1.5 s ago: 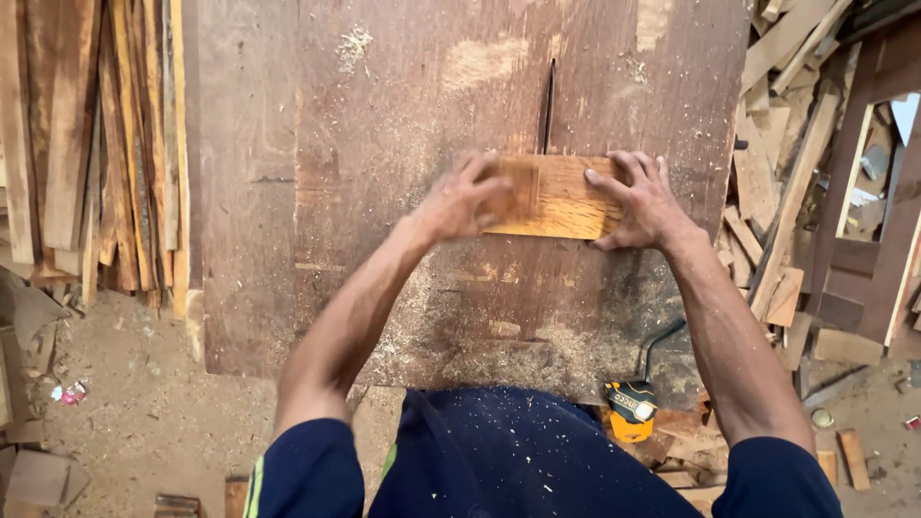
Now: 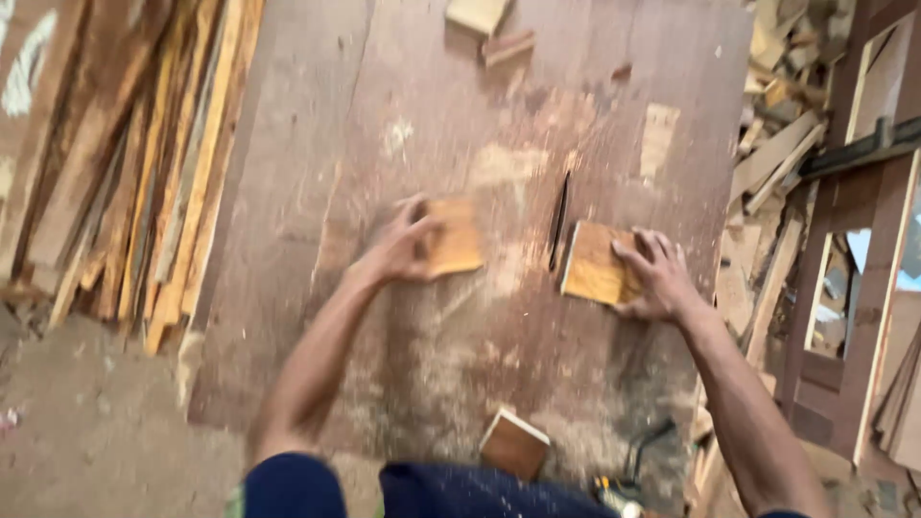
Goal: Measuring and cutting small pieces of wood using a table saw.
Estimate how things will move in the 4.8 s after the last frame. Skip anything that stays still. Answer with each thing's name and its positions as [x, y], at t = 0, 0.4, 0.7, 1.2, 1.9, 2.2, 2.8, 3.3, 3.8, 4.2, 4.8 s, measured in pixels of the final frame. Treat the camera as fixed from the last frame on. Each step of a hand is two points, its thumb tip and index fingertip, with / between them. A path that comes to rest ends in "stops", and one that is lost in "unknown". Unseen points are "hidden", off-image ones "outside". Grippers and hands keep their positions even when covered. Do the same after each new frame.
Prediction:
small dark reddish-brown wood block: [514, 445] [514, 445] [536, 460] [508, 351] [507, 350] [518, 333] [519, 290] [517, 271] [516, 258] [513, 232] [443, 362]
golden-brown wood board: [602, 265] [544, 342] [537, 349] [525, 367] [526, 360] [524, 345] [524, 307] [523, 292] [522, 279] [502, 262] [528, 403]
square orange-brown wood piece: [450, 236] [390, 363] [366, 418] stops
narrow wood offcut: hidden hidden hidden hidden hidden hidden hidden hidden hidden [550, 266] [596, 330]
left hand: [438, 275]/[442, 223] [452, 393]/[437, 365] [500, 348]/[477, 313] [508, 320]/[500, 313] [508, 359]/[508, 295] [472, 367]/[518, 312] [472, 334]/[513, 275] [471, 316]/[511, 256] [471, 302]/[510, 243] [478, 295]/[504, 227] [455, 361]/[423, 334]
right hand: [617, 318]/[614, 250] [533, 423]/[551, 367] [552, 470]/[570, 411] [537, 362]/[549, 305] [539, 383]/[555, 305] [552, 392]/[558, 312] [557, 354]/[556, 280] [556, 334]/[554, 265] [554, 323]/[553, 256] [557, 310]/[557, 254] [600, 357]/[626, 311]

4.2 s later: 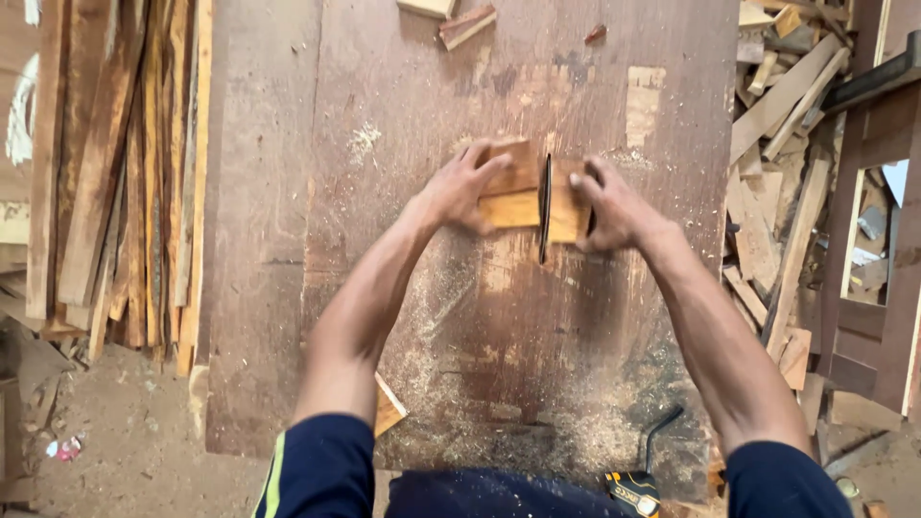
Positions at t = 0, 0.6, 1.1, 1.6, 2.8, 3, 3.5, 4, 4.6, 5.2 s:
small dark reddish-brown wood block: [508, 167] [445, 319] [401, 354] stops
golden-brown wood board: [509, 206] [555, 354] [571, 280] [573, 258] [557, 226] [599, 250] [548, 431] [546, 465] stops
square orange-brown wood piece: [386, 404] [386, 404] [386, 404] [386, 404] hidden hidden [371, 407] [545, 405] [570, 290] [562, 267]
narrow wood offcut: [567, 201] [622, 265] hidden hidden hidden hidden hidden hidden hidden hidden
small golden wood piece: hidden hidden hidden hidden hidden [503, 250] [540, 425] [540, 439] stops
left hand: [490, 245]/[508, 167] [473, 319]/[434, 295] [545, 309]/[534, 290] [544, 282]/[535, 272] [530, 251]/[519, 212] [515, 277]/[498, 222] [426, 375]/[357, 369] [536, 411]/[531, 360] [542, 304]/[533, 278] [536, 281]/[525, 248]
right hand: [580, 249]/[572, 187] [630, 294]/[654, 239] [600, 329]/[621, 254] [615, 301]/[616, 231] [597, 262]/[598, 196] [614, 285]/[621, 215] [573, 458]/[558, 414] [625, 431]/[642, 377] [604, 322]/[614, 264] [602, 299]/[606, 245]

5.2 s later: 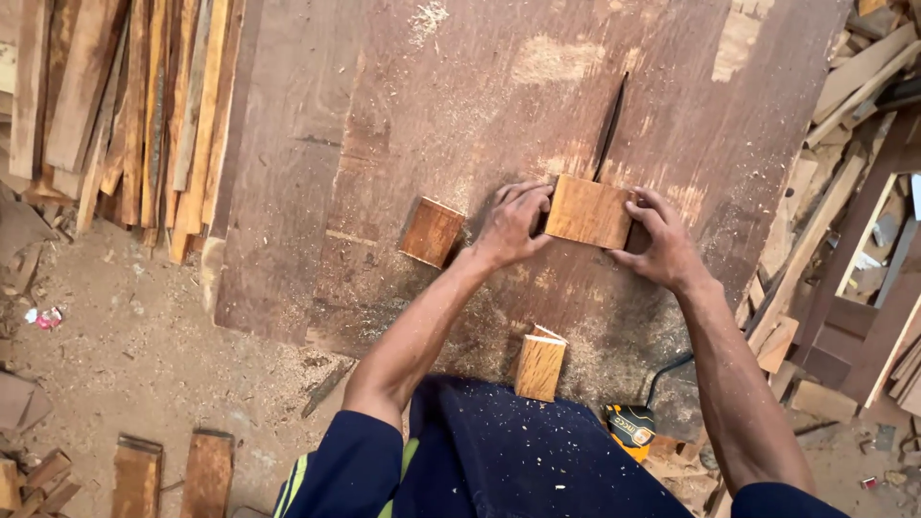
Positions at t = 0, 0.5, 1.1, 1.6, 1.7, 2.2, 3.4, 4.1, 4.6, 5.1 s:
square orange-brown wood piece: [589, 211] [581, 198] [618, 202] [612, 402] [563, 439] outside hidden hidden hidden hidden
small orange-brown wood piece: hidden hidden [548, 163] [563, 433] [570, 417] hidden hidden hidden hidden hidden
left hand: [550, 232]/[546, 196] [543, 220]/[550, 162] [538, 201]/[532, 152] [533, 465]/[544, 379] [530, 426]/[536, 375] outside [633, 502]/[633, 460] [645, 457]/[663, 440] unknown
right hand: [612, 256]/[627, 203] [607, 238]/[619, 188] [621, 241]/[645, 191] [609, 459]/[656, 399] [563, 491]/[613, 430] outside outside outside outside outside

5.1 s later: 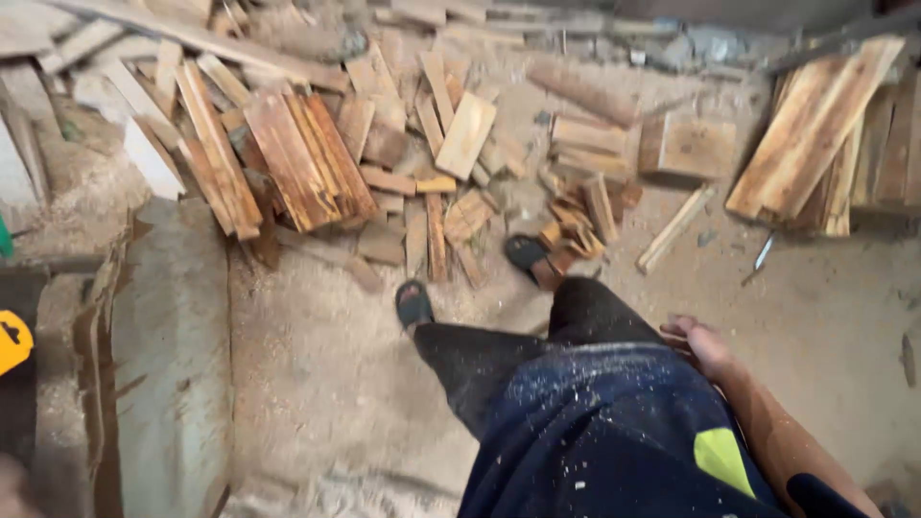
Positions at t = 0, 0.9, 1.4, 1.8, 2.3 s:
right hand: [676, 321]/[667, 321] [715, 265]/[704, 266] [705, 270]/[691, 271] [723, 392]/[707, 382] [740, 292]/[726, 295]

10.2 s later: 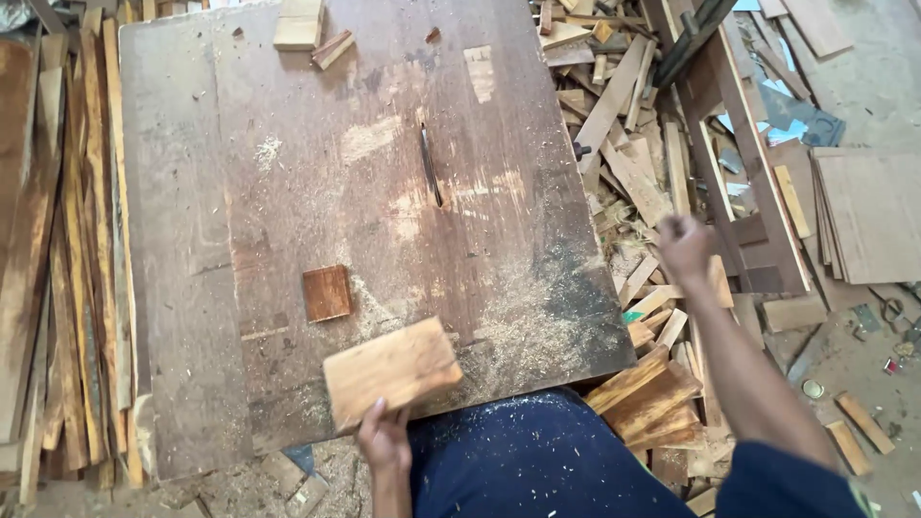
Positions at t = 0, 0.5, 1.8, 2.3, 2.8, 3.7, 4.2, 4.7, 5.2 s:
small dark reddish-brown wood block: [327, 292] [358, 269] [461, 297] [453, 299] [450, 302] [447, 298] [438, 251] [444, 218] [465, 318]
pale wide wood plank: [391, 373] [467, 302] [445, 295] [445, 295] [445, 295] [452, 283] [443, 237] [441, 203] [437, 203]
left hand: [379, 404]/[376, 392] [368, 275]/[314, 269] [415, 294]/[403, 297] [411, 290]/[386, 293] [411, 289]/[387, 287] [419, 339]/[427, 283] [410, 286]/[419, 231] [408, 251]/[416, 194] [415, 310]/[428, 260]
right hand: [663, 218]/[662, 223] [480, 370]/[490, 302] [437, 314]/[421, 269] [438, 310]/[421, 266] [439, 312]/[425, 264] [499, 320]/[467, 252] [492, 274]/[464, 214] [489, 240]/[463, 181] [489, 235]/[463, 181]

